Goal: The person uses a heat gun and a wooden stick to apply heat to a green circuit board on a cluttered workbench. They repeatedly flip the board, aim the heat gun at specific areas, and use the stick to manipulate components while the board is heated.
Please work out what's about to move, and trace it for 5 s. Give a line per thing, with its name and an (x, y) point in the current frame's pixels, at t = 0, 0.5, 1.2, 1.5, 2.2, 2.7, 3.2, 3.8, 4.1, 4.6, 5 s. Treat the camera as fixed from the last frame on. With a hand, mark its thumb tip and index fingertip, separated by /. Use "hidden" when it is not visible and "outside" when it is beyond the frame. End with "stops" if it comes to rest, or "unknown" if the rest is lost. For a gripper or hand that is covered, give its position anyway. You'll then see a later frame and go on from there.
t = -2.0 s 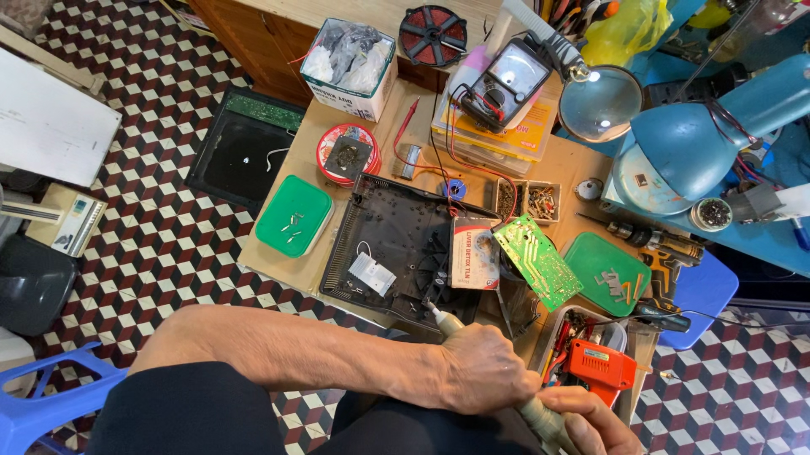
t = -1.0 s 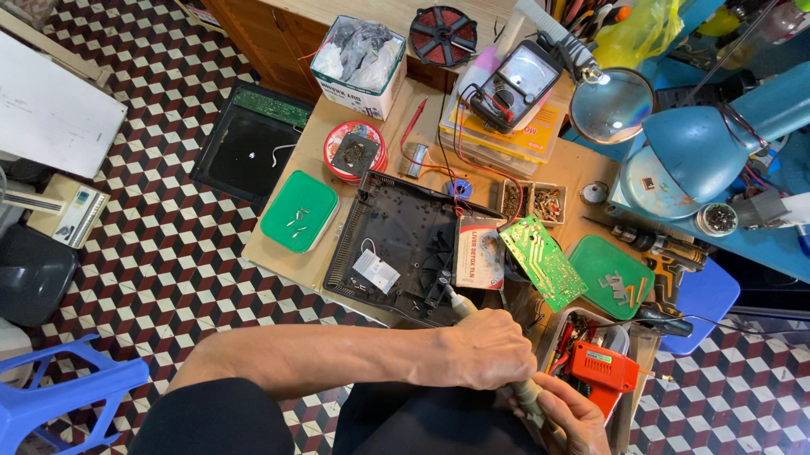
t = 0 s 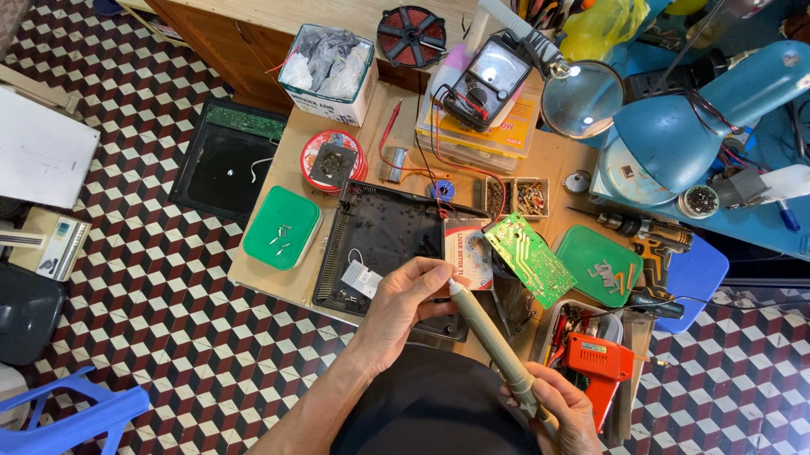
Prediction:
beige desoldering pump (stick): (513, 372) (510, 368) (519, 395) (515, 434) (554, 390) (625, 322) (627, 324) (655, 390) (573, 321) (423, 210) (410, 205)
orange soldering (heat) gun: (597, 359) (597, 359) (597, 359) (597, 359) (597, 359) (597, 359) (597, 359) (597, 359) (597, 359) (608, 374) (604, 379)
left hand: (439, 268)/(453, 274) (426, 258)/(441, 262) (464, 247)/(470, 252) (497, 233)/(493, 236) (585, 241)/(581, 242) (666, 225)/(655, 226) (695, 213)/(697, 205) (625, 375)/(698, 350) (544, 328)/(547, 310) (419, 185)/(438, 191) (409, 186)/(426, 191)
right hand: (541, 382)/(525, 365) (538, 381)/(522, 366) (550, 411)/(530, 394) outside/(528, 440) outside/(562, 442) (631, 378)/(619, 371) (622, 313)/(622, 311) (615, 382)/(632, 369) outside (586, 400)/(628, 399) (587, 401)/(621, 402)

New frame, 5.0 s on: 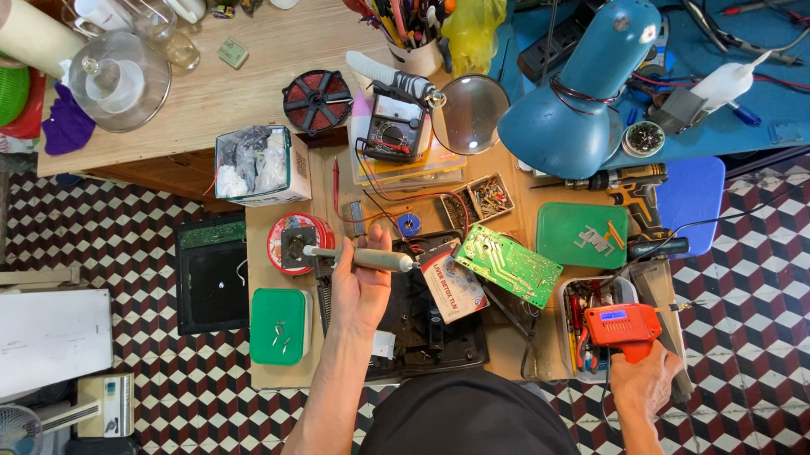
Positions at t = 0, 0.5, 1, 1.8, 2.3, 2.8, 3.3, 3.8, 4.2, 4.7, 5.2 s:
beige desoldering pump (stick): (352, 255) (381, 258) (445, 285) (438, 279) (371, 246) (376, 240) (373, 241) (379, 240) (378, 239) (373, 241) (366, 247)
orange soldering (heat) gun: (623, 327) (703, 365) (619, 317) (630, 337) (633, 324) (710, 219) (697, 210) stops
left hand: (343, 240)/(362, 236) (374, 240)/(393, 236) (441, 264)/(457, 266) (441, 269)/(452, 265) (363, 263)/(383, 244) (383, 254)/(380, 240) (381, 253)/(373, 238) (379, 250)/(380, 237) (376, 250)/(378, 239) (358, 244)/(378, 239) (354, 245)/(371, 244)
right hand: (618, 355)/(652, 342) (628, 359)/(633, 339) (553, 321)/(552, 305) (560, 339)/(561, 320) (579, 326)/(577, 319) (654, 213)/(652, 220) (645, 203)/(642, 211) (636, 206)/(635, 217) stops

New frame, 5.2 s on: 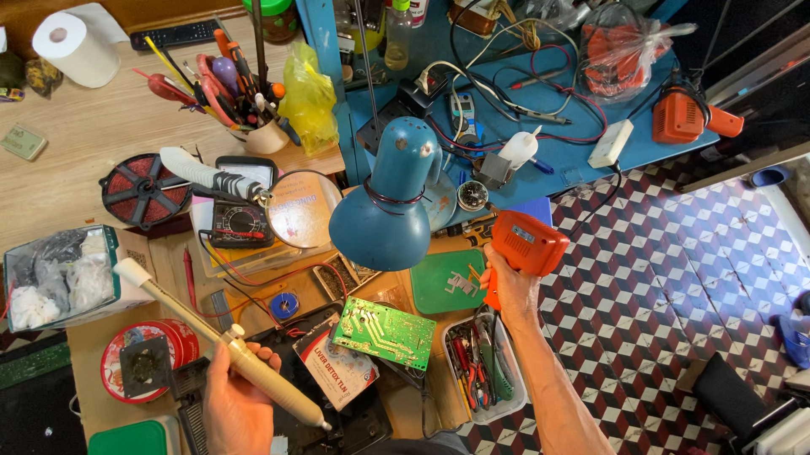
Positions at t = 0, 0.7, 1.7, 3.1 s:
beige desoldering pump (stick): (232, 346) (213, 348) (213, 318) (218, 318)
orange soldering (heat) gun: (526, 245) (459, 343) (422, 332) (421, 333)
left hand: (214, 349)/(237, 339) (230, 330)/(231, 311) (237, 288)/(245, 297) (247, 288)/(252, 296)
right hand: (487, 247)/(490, 253) (425, 368)/(428, 350) (392, 352)/(394, 356) (393, 354)/(397, 358)

